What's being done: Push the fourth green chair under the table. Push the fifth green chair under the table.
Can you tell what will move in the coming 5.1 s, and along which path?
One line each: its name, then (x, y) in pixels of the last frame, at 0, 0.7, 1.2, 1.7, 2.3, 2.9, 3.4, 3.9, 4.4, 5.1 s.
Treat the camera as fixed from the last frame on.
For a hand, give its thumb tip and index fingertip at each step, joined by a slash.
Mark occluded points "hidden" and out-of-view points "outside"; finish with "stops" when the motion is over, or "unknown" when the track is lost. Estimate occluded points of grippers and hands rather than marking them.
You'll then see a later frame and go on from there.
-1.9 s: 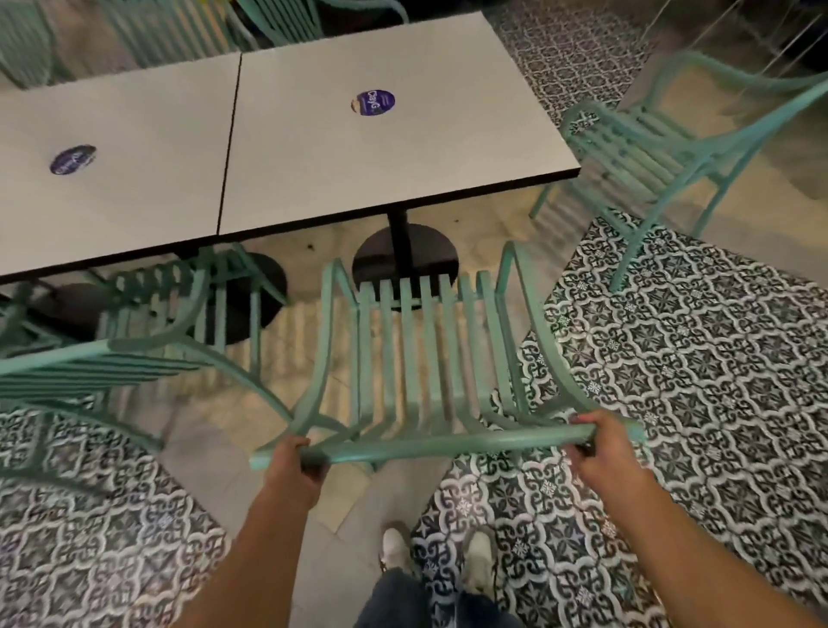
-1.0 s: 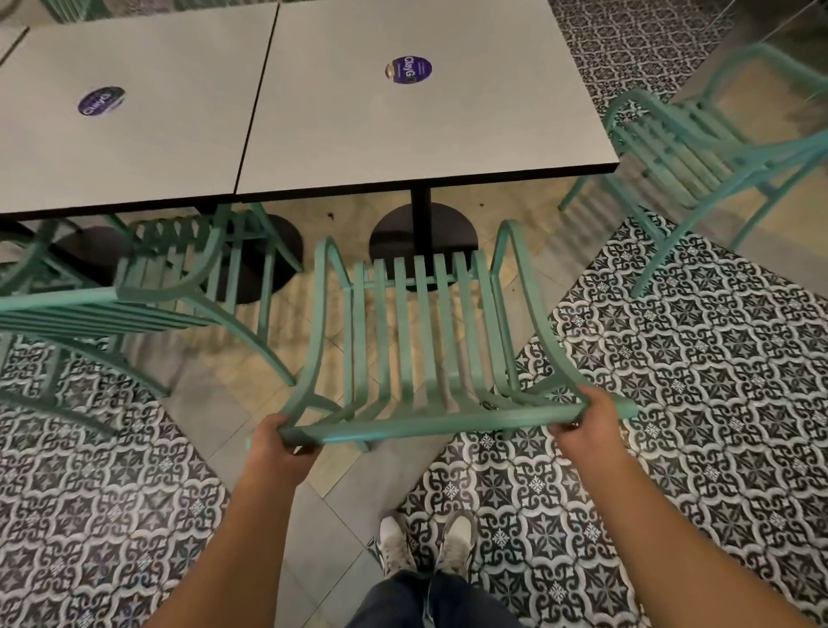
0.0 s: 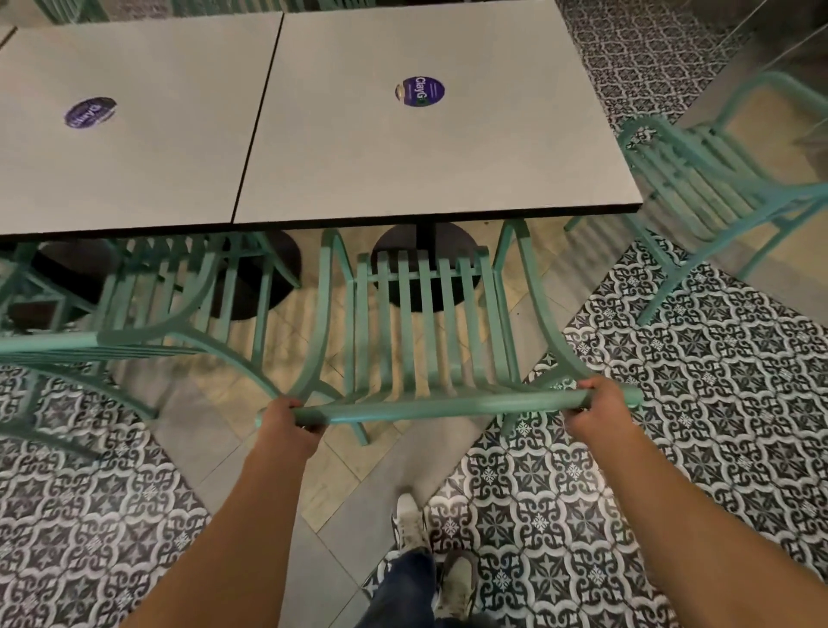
green slatted armchair: (424, 339) (433, 307) (431, 308) (633, 221) stops
green slatted armchair: (718, 188) (718, 188) (718, 188) (718, 188) (718, 188) (718, 188) (718, 188) (718, 188) (714, 195) (702, 196)
left hand: (310, 402)/(306, 407) (322, 327)/(323, 330) (324, 332)/(327, 337) (335, 324)/(299, 319) (694, 289)/(691, 262) outside outside outside outside outside
right hand: (574, 381)/(578, 382) (568, 319)/(573, 316) (566, 323)/(575, 321) (616, 310)/(661, 313) (822, 336)/outside outside outside outside outside outside

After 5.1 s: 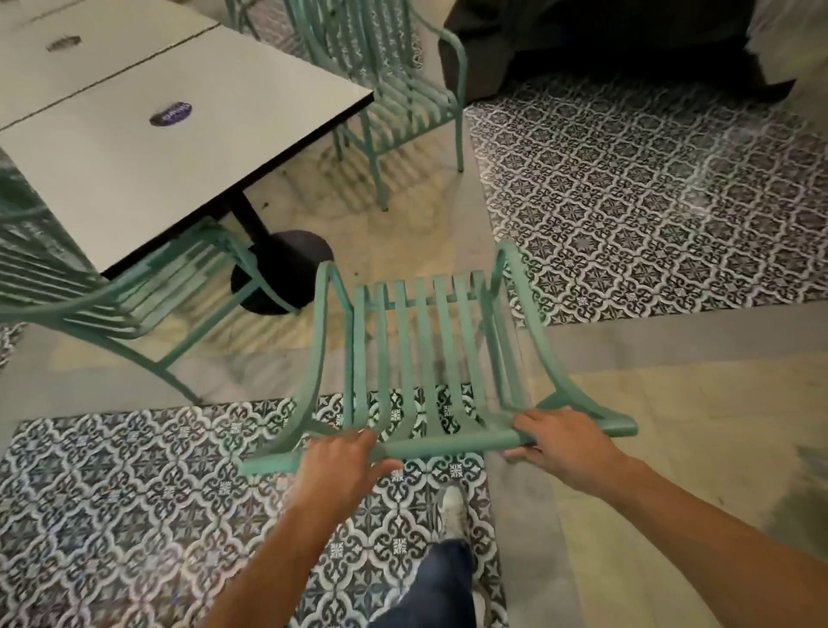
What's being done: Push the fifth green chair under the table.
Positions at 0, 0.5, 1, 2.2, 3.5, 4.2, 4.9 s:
green slatted armchair: (424, 369) (408, 351) (403, 344) (388, 324) (346, 291) stops
left hand: (403, 458)/(380, 429) (445, 397)/(411, 378) (487, 363)/(449, 382) (364, 392)/(366, 392) (280, 316)/(288, 325) (292, 317)/(301, 326) (292, 321)/(300, 332)
right hand: (504, 452)/(513, 430) (526, 358)/(530, 344) (544, 309)/(524, 304) (514, 242)/(516, 234) (437, 177)/(437, 193) (442, 190)/(446, 197) (445, 192)/(448, 201)

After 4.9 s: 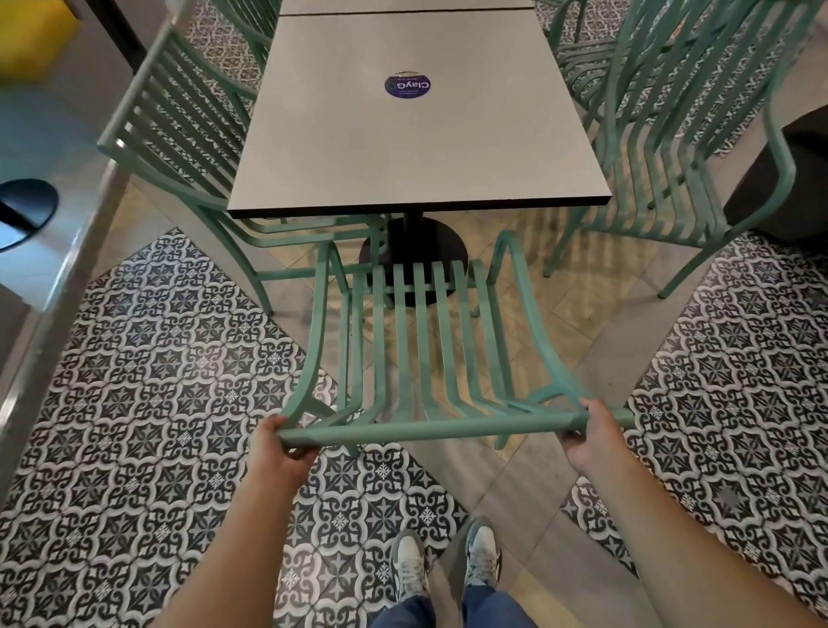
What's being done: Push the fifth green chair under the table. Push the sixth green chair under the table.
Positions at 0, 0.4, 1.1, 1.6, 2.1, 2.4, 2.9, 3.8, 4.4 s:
green slatted armchair: (424, 355) (421, 353) (405, 325) stops
left hand: (291, 414)/(300, 419) (292, 415)/(301, 419) (387, 382)/(373, 358) (649, 333)/(634, 313) (791, 265)/(755, 254) outside/(825, 188) outside outside outside
right hand: (573, 397)/(573, 401) (574, 397)/(572, 403) (631, 399)/(644, 402) (787, 376)/(808, 355) outside outside outside outside outside

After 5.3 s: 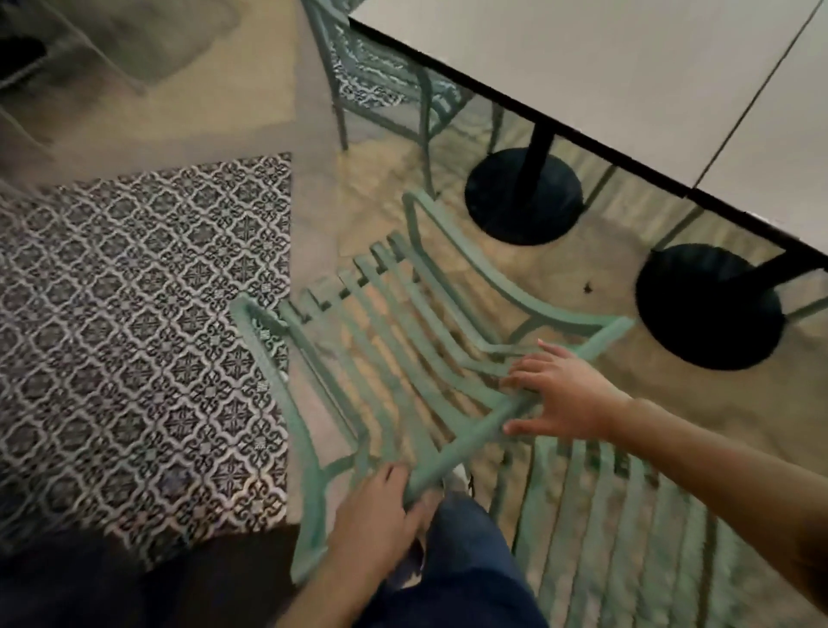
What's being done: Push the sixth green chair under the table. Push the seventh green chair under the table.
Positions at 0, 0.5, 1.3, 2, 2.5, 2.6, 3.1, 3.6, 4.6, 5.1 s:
green slatted armchair: (401, 375) (402, 373) (348, 360) (337, 330) stops
green slatted armchair: (615, 537) (615, 537) (615, 537) (615, 537) (615, 537) (615, 537) outside outside (668, 544) (668, 544)
left hand: (433, 493)/(413, 464) (419, 493)/(400, 474) (233, 457)/(240, 425) (411, 540)/(412, 482) outside outside outside outside outside (169, 565)/(189, 569)
right hand: (500, 427)/(497, 384) (504, 431)/(506, 395) (309, 448)/(361, 435) (463, 600)/(517, 553) outside outside outside outside outside (342, 621)/(382, 578)

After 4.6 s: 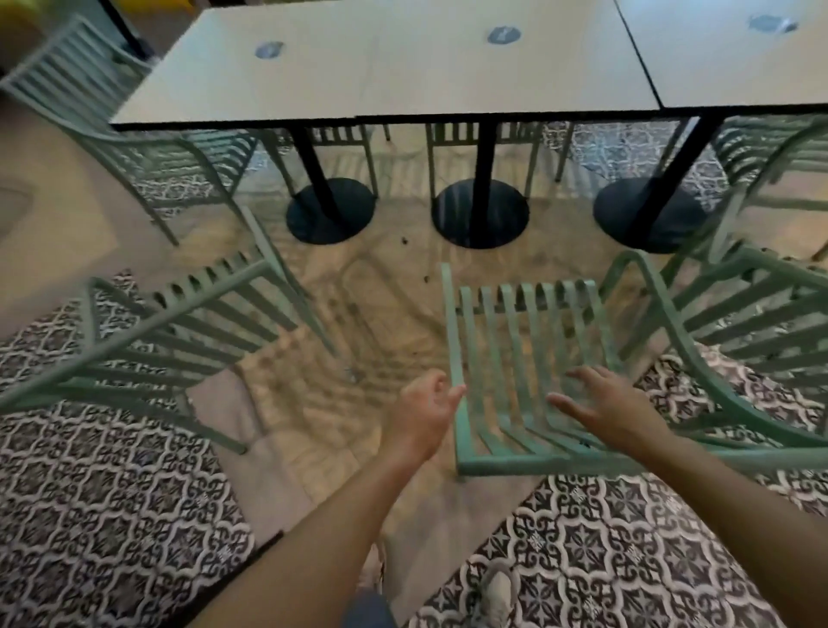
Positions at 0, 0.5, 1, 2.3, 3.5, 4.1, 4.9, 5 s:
green slatted armchair: (188, 337) (188, 337) (208, 317) (260, 284) (272, 216) (275, 215) stops
left hand: (462, 383)/(450, 381) (78, 370)/(102, 394) (3, 367)/(49, 375) (79, 280)/(75, 274) (124, 179)/(120, 177) (128, 164)/(131, 175) stops
right hand: (545, 398)/(563, 377) (197, 322)/(234, 327) (238, 253)/(262, 275) (257, 270)/(270, 276) (257, 178)/(262, 183) (263, 164)/(268, 167) (267, 159)/(278, 166) (267, 159)/(278, 165)

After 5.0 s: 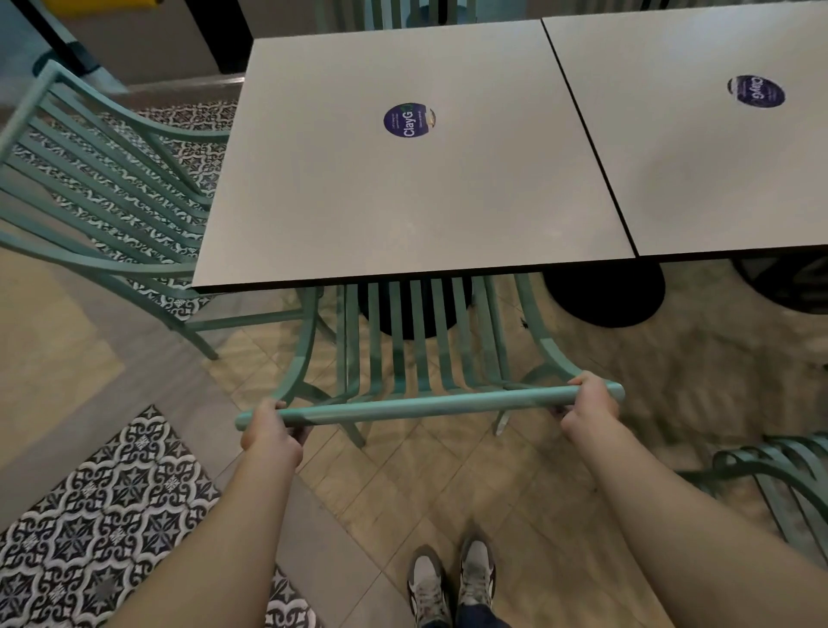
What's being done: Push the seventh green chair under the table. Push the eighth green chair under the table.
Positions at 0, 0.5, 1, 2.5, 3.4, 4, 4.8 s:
green slatted armchair: (420, 350) (407, 337) stops
green slatted armchair: (783, 492) (783, 492) (783, 492) (783, 492) (824, 543) (782, 541) (756, 537)
left hand: (288, 401)/(282, 410) (343, 402)/(319, 380) (745, 585)/(722, 531) outside outside outside outside
right hand: (565, 384)/(574, 386) (617, 426)/(654, 405) outside outside outside outside outside

